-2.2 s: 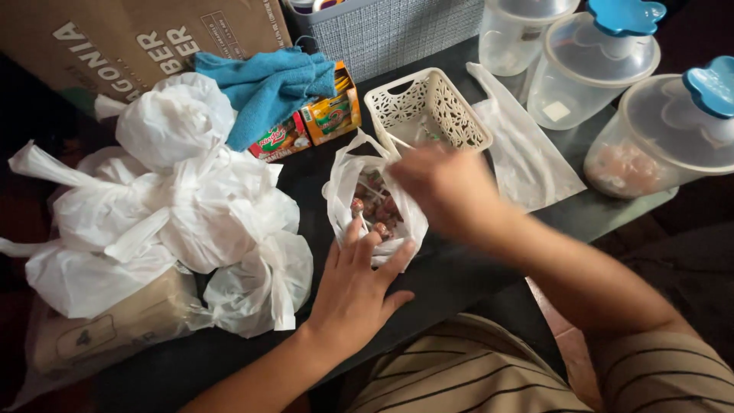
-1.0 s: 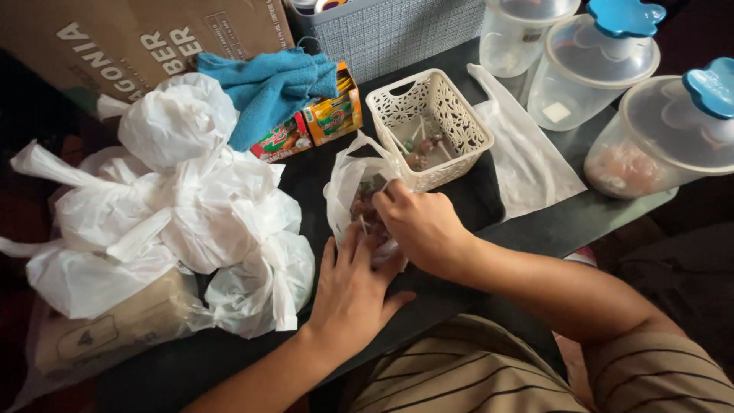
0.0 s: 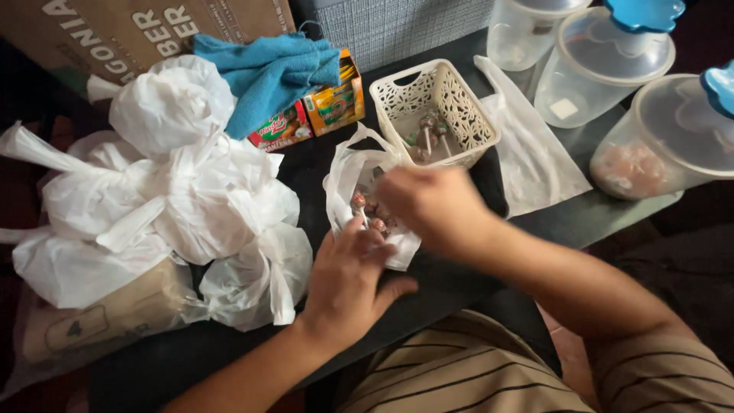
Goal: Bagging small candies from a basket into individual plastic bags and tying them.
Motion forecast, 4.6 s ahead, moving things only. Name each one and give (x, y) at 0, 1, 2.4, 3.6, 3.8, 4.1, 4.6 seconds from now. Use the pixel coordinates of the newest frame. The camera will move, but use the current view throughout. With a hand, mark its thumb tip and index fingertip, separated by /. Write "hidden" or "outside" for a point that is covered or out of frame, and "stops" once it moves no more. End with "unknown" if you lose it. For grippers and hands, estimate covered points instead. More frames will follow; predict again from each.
left hand: (413, 282)/(396, 243) (367, 253)/(366, 224) (388, 276)/(382, 242) (388, 268)/(373, 246) (386, 268)/(374, 242) (388, 270)/(372, 253) (387, 270)/(370, 254)
right hand: (386, 190)/(387, 193) (430, 95)/(429, 86) (375, 233)/(376, 229) (369, 217)/(365, 214) (368, 215)/(367, 212) (394, 190)/(382, 181) (396, 207)/(387, 205)

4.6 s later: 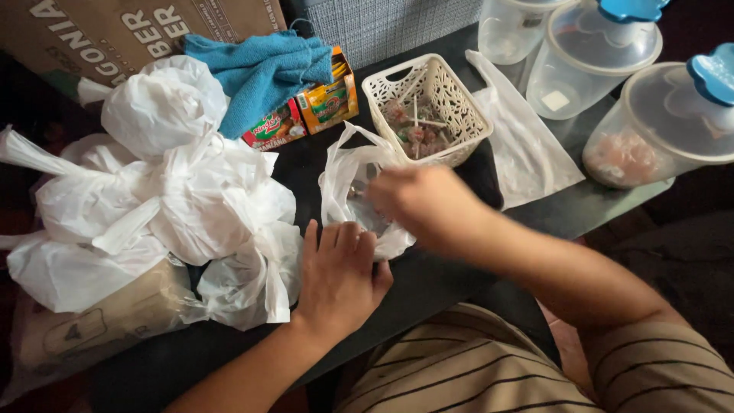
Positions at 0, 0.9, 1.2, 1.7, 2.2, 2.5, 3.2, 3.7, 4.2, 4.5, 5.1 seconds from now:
red wrapped lollipop: hidden hidden hidden hidden hidden hidden hidden hidden (380, 207) (382, 208) (427, 133)
left hand: (384, 266)/(367, 250) (385, 264)/(369, 252) (387, 264)/(368, 252) (387, 263)/(369, 253) (385, 261)/(369, 227) (388, 264)/(363, 226) (386, 262)/(364, 229) (393, 269)/(391, 232) (393, 270)/(388, 237) (393, 270)/(387, 232) (393, 270)/(407, 221)
right hand: (391, 203)/(381, 201) (430, 170)/(417, 158) (474, 99)/(426, 109) (420, 95)/(420, 108) (372, 212)/(369, 214) (361, 211)/(360, 200) (414, 151)/(409, 141) (392, 219)/(394, 201) (389, 220)/(388, 208) (388, 223)/(384, 206) (433, 131)/(440, 122)

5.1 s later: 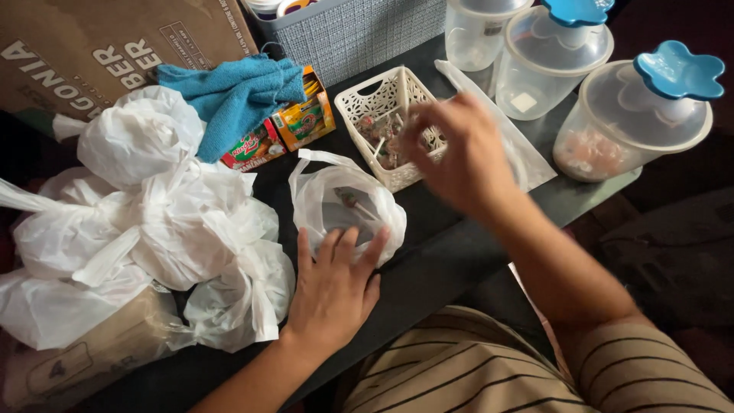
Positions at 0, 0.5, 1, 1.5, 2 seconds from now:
small open white plastic bag: (346, 210) (330, 204) (330, 201) (344, 209) (344, 209)
dark wrapped lollipop: (351, 201) (351, 201) (340, 197) (382, 124) hidden
left hand: (376, 279)/(385, 230) (375, 283)/(378, 248) (375, 282)/(381, 251) (374, 278)/(381, 242) (373, 280)/(381, 242)
right hand: (401, 142)/(406, 133) (358, 233)/(351, 221) (348, 224)/(335, 211) (385, 114)/(380, 112) (393, 148)/(375, 147)

